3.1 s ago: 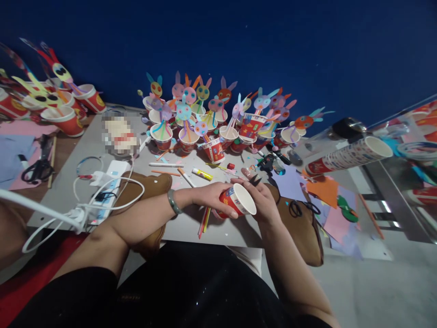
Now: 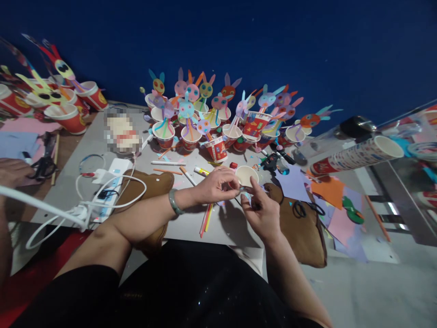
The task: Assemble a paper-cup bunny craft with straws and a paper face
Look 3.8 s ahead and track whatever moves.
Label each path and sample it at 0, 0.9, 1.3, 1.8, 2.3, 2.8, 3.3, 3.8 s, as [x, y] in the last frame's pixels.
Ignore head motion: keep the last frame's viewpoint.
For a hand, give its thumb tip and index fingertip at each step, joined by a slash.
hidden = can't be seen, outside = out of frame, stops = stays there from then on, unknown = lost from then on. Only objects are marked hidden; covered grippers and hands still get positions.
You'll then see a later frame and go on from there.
red paper cup: [247, 179] [246, 179] [246, 180] [242, 180] [244, 189] [237, 160] [234, 156] [234, 157]
small black cutting tool: [254, 204] [277, 174] hidden hidden hidden hidden hidden [277, 170]
left hand: [240, 191]/[235, 191] [243, 194]/[239, 189] [231, 194]/[243, 178] [232, 193]/[238, 189] [233, 195]/[233, 194] [230, 168]/[227, 165] [226, 162]/[224, 159] [227, 162]/[224, 160]
right hand: [243, 196]/[248, 177] [269, 168]/[266, 168] [258, 155]/[260, 154] [255, 158]/[256, 159] [252, 161]/[252, 161] [249, 162]/[248, 163] [259, 173]/[256, 175] [272, 166]/[275, 171]

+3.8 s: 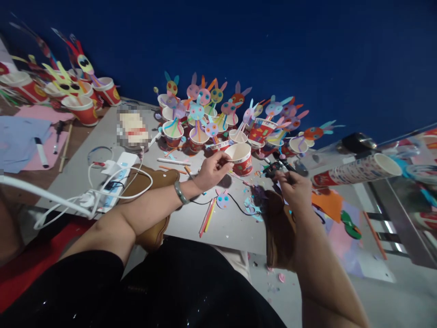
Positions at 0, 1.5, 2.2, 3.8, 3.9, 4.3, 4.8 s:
red paper cup: [240, 159] [242, 167] [244, 172] [250, 188] [251, 197] [244, 217] [243, 218]
small black cutting tool: [280, 177] [275, 188] [259, 199] hidden hidden [237, 155] [229, 149]
left hand: [233, 164]/[230, 162] [244, 158]/[250, 169] [249, 164]/[244, 170] [253, 201]/[257, 186] [250, 210]/[260, 196] [237, 226]/[250, 217] [231, 226]/[247, 218]
right hand: [276, 173]/[277, 177] [269, 182]/[263, 180] [244, 192]/[245, 186] unknown

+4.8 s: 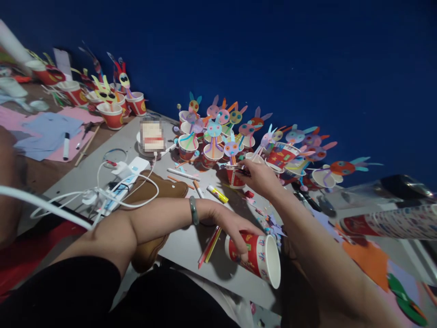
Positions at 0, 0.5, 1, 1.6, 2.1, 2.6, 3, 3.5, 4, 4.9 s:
red paper cup: [255, 254] [255, 254] [255, 254] [254, 253] [254, 253] [254, 253] [255, 254] [254, 252] [255, 252] [255, 181]
small black cutting tool: [243, 170] [242, 168] [245, 168] [249, 167] [246, 168] [238, 170] [241, 170] [245, 169] [249, 168] [285, 216]
red cup with blue-faced paper bunny: [235, 174] [232, 167] [229, 166] [229, 165] [228, 165] [229, 165] [226, 166] [228, 164] stops
left hand: [239, 262]/[260, 256] [239, 263]/[262, 255] [238, 263]/[260, 255] [239, 263]/[260, 255] [238, 262]/[260, 255] [240, 263]/[262, 256] [239, 262]/[260, 255] [239, 263]/[258, 253] [238, 263]/[262, 255] [258, 173]/[264, 185]
right hand: [238, 173]/[238, 166] [237, 170]/[237, 166] [234, 165]/[235, 166] [236, 167]/[239, 160] [238, 169]/[235, 166] [232, 172]/[233, 168] [235, 165]/[237, 168] [235, 163]/[237, 165] [239, 167]/[241, 159] [291, 214]/[273, 212]

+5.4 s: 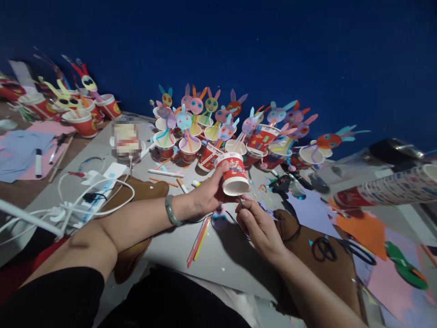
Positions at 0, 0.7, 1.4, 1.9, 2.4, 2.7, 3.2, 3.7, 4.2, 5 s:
left hand: [227, 159]/[244, 177] [228, 163]/[238, 173] [232, 164]/[237, 176] [238, 170]/[238, 180] [239, 174]/[235, 182] [239, 173]/[236, 180] [238, 172]/[237, 180] [234, 165]/[243, 184] [236, 164]/[245, 182] [241, 173]/[241, 179]
right hand: [240, 208]/[238, 217] [237, 200]/[236, 212] [240, 200]/[238, 212] [239, 199]/[238, 211] [237, 199]/[239, 212] [237, 200]/[240, 207] [238, 198]/[237, 210] [242, 212]/[236, 218] [241, 205]/[240, 218] [240, 203]/[241, 217]

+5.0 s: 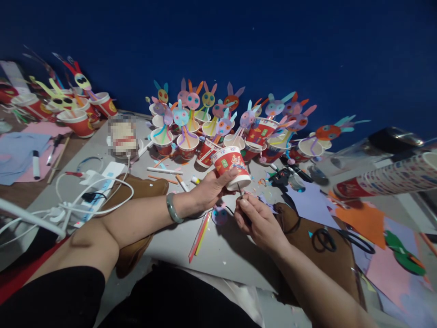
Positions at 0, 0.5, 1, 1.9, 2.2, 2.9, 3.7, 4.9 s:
small black cutting tool: [243, 200] [243, 197] [244, 198] [250, 209] [243, 198] [245, 196] [248, 195] [250, 199]
left hand: [240, 167]/[240, 173] [246, 178]/[239, 171] [249, 182]/[240, 174] stops
right hand: [239, 197]/[241, 211] [237, 199]/[240, 209] [238, 199]/[241, 204] [242, 197]/[241, 210] [240, 198]/[242, 207] [243, 195]/[246, 197] stops

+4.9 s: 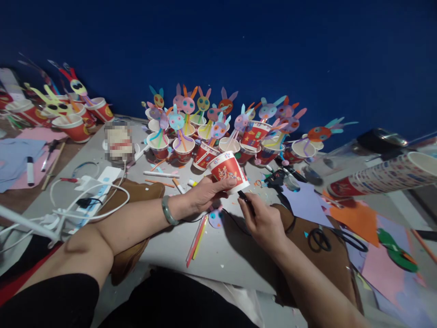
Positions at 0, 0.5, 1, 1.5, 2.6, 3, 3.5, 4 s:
left hand: [239, 179]/[235, 181] [238, 179]/[233, 183] [235, 173]/[234, 178] [227, 161]/[236, 173] [233, 170]/[235, 175] [237, 173]/[236, 177] [238, 176]/[235, 180] [229, 164]/[233, 171]
right hand: [240, 201]/[239, 201] [244, 197]/[236, 209] [239, 202]/[239, 206] [238, 214]/[234, 210] [242, 197]/[239, 211] [247, 195]/[241, 207] [239, 201]/[242, 216] [240, 205]/[241, 203]

